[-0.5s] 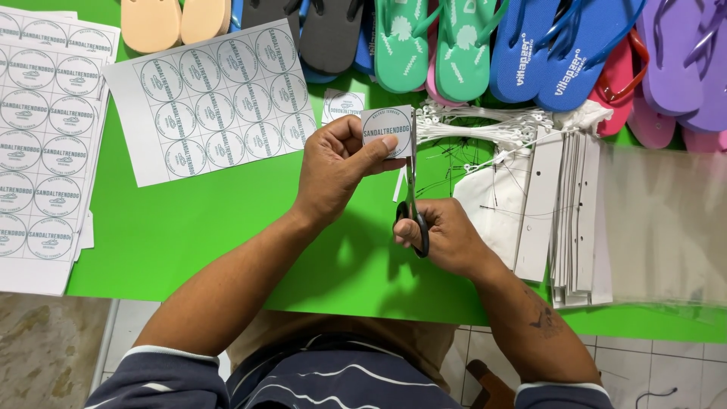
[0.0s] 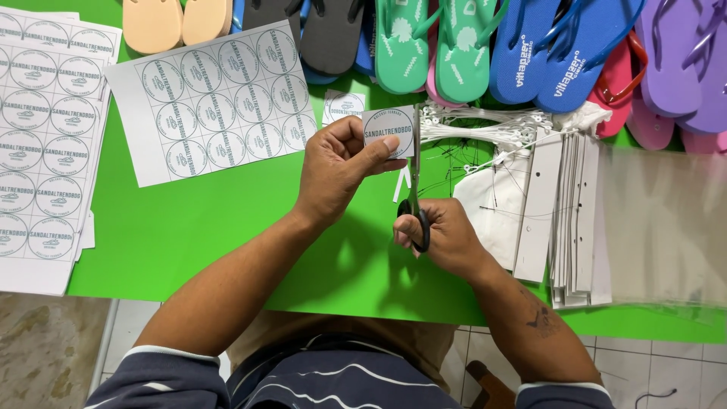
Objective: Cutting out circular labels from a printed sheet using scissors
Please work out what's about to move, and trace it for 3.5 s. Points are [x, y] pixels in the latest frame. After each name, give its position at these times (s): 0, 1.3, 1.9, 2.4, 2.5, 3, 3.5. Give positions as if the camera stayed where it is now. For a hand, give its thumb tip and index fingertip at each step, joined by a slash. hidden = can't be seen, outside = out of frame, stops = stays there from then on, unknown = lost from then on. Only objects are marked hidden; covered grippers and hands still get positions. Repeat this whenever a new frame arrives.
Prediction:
black-handled scissors: [413, 191] [473, 177] [490, 168] [487, 170] stops
square paper label with round logo: [389, 132] [397, 139] [365, 104] [348, 104] [349, 105] [346, 107] [344, 107]
left hand: [389, 141]/[377, 148] [408, 153]/[397, 152] [364, 108]/[354, 93] [353, 102]/[327, 78] [354, 105]/[328, 79] [353, 109]/[327, 84] [346, 98]/[324, 81]
right hand: [392, 215]/[399, 239] [414, 189]/[417, 183] [433, 174]/[430, 184] [429, 178]/[425, 192] [428, 179]/[423, 193] [422, 179]/[422, 202] [425, 180]/[423, 195]

